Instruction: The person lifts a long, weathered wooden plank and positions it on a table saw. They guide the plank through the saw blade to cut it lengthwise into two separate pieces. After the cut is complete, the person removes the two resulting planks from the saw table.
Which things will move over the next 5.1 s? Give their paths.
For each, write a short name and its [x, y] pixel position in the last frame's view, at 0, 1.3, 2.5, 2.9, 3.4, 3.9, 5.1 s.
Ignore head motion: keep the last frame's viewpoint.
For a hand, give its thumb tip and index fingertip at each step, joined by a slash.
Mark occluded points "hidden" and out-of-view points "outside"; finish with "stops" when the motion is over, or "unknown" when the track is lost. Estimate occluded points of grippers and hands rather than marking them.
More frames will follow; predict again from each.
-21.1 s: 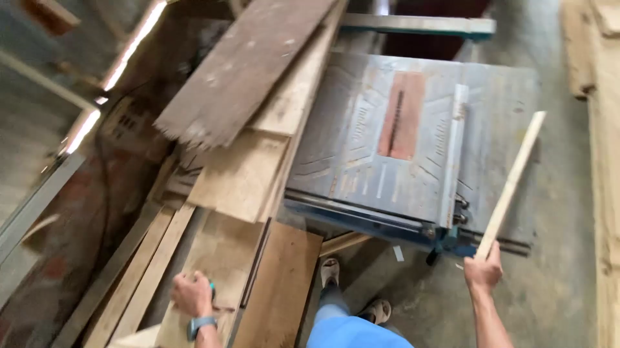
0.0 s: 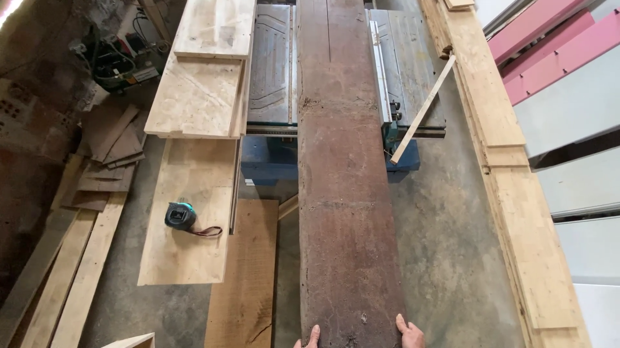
long weathered brown plank: [344, 159] [341, 139] [342, 116] [342, 110] [341, 101] [340, 97] [341, 91]
right hand: [398, 312]/[415, 330] [390, 281]/[404, 297] [388, 241]/[391, 255] [387, 230]/[391, 246] [384, 215]/[393, 227] [381, 202]/[390, 214] [364, 222]/[374, 191]

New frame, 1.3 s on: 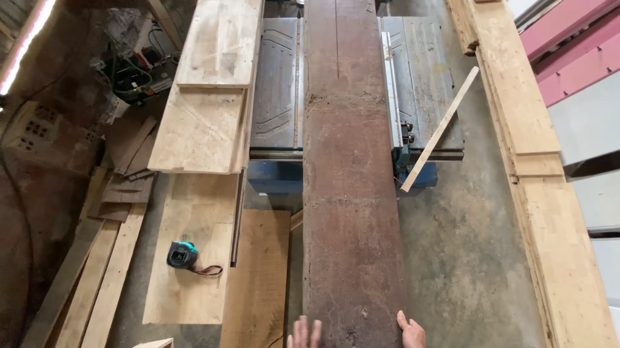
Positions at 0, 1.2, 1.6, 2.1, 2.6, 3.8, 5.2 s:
long weathered brown plank: [349, 159] [350, 137] [349, 130] [349, 120] [348, 115] [348, 110] [349, 101]
left hand: [328, 338]/[318, 317] [322, 308]/[334, 270] [324, 298]/[332, 259] [328, 280]/[331, 239] [322, 267]/[330, 227] [320, 243]/[329, 206] [318, 213]/[327, 178]
right hand: [400, 309]/[414, 328] [397, 269]/[400, 282] [396, 257]/[400, 275] [393, 241]/[404, 252] [390, 227]/[401, 238] [371, 250]/[382, 219] [369, 222]/[360, 188]

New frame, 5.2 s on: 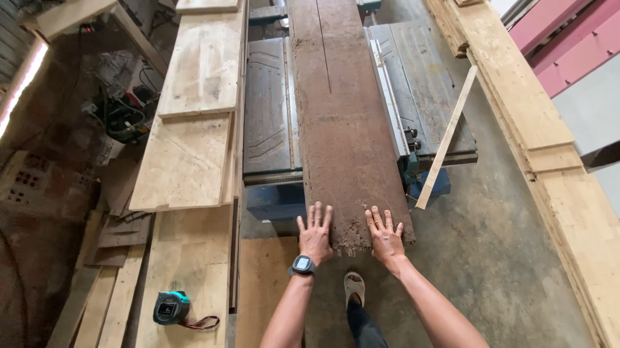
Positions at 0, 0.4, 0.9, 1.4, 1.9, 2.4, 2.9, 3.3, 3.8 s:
long weathered brown plank: [343, 121] [343, 121] [343, 122] [342, 124] [342, 120] [340, 102] [340, 98] [338, 94] [338, 91]
left hand: [323, 247]/[329, 207] [319, 239]/[319, 211] [318, 225]/[317, 201] [327, 217]/[320, 191] [324, 208]/[318, 182] [322, 195]/[316, 168] [323, 193]/[317, 166] [324, 183]/[317, 156] [323, 171]/[310, 144]
right hand: [382, 250]/[367, 213] [380, 246]/[367, 207] [377, 234]/[365, 196] [375, 222]/[363, 185] [373, 210]/[362, 175] [371, 195]/[358, 163] [365, 192]/[371, 169] [367, 187]/[369, 161] [366, 178]/[367, 152]

